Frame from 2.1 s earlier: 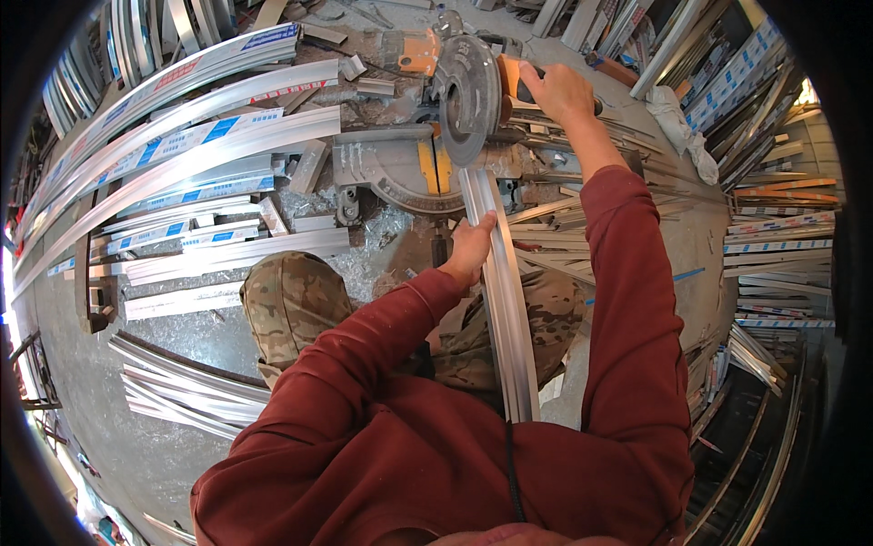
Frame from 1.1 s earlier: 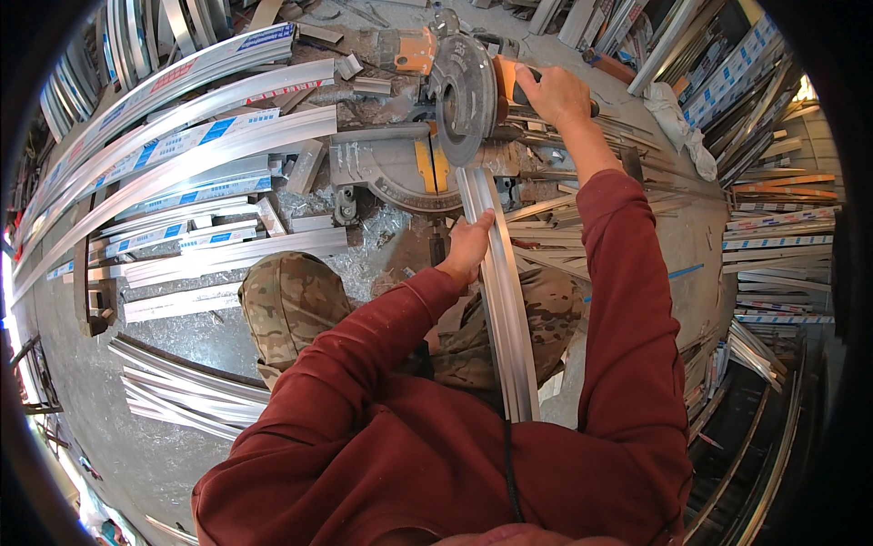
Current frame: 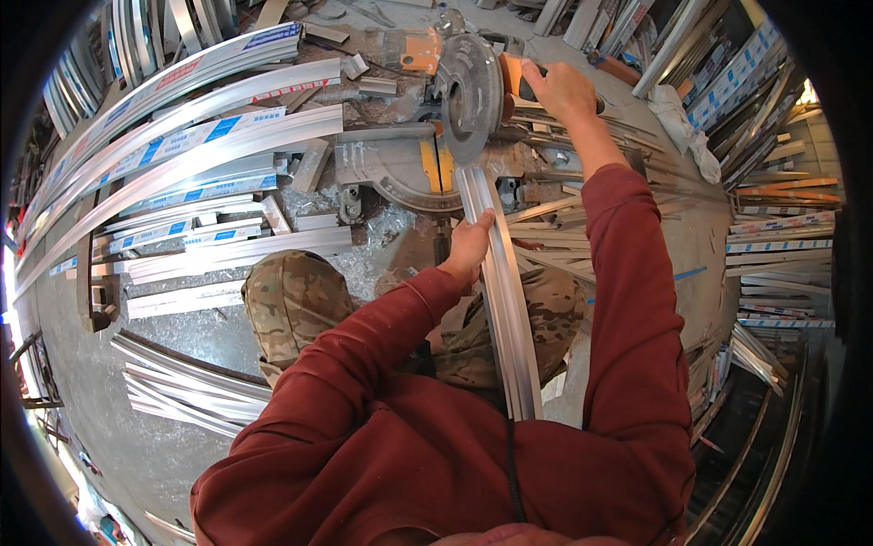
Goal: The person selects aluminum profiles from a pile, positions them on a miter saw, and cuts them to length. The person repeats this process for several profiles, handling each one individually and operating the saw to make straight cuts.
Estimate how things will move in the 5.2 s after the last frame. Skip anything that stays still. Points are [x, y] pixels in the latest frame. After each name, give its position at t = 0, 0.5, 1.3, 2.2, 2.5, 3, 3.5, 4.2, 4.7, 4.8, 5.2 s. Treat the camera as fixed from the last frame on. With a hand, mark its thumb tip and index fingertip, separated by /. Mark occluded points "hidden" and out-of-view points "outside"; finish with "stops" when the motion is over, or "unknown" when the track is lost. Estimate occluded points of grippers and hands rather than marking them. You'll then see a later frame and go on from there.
left hand: [486, 211]/[490, 219] [483, 208]/[488, 220] [483, 211]/[485, 219] [482, 209]/[487, 217] [486, 210]/[489, 218] [481, 210]/[485, 218] [476, 209]/[480, 220] [477, 207]/[477, 219] [476, 200]/[475, 214] [476, 202]/[477, 215] [457, 208]/[478, 221]

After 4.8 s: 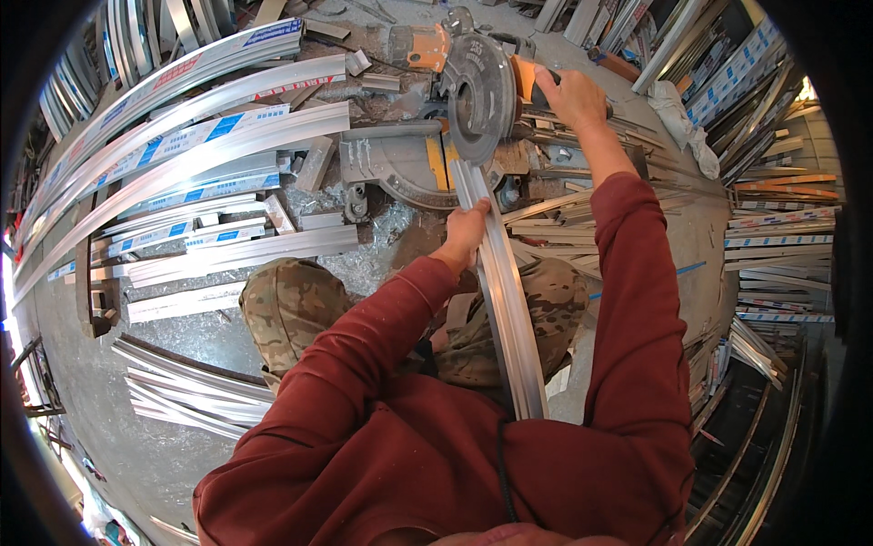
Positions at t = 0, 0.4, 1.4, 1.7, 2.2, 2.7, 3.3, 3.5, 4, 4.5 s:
left hand: [484, 200]/[484, 212] [465, 206]/[485, 219] [497, 227]/[489, 223] [495, 227]/[476, 217] [494, 217]/[473, 206] [495, 213]/[475, 202] [494, 208]/[472, 197] [493, 208]/[472, 197] [493, 225]/[473, 213] [494, 222]/[473, 211]

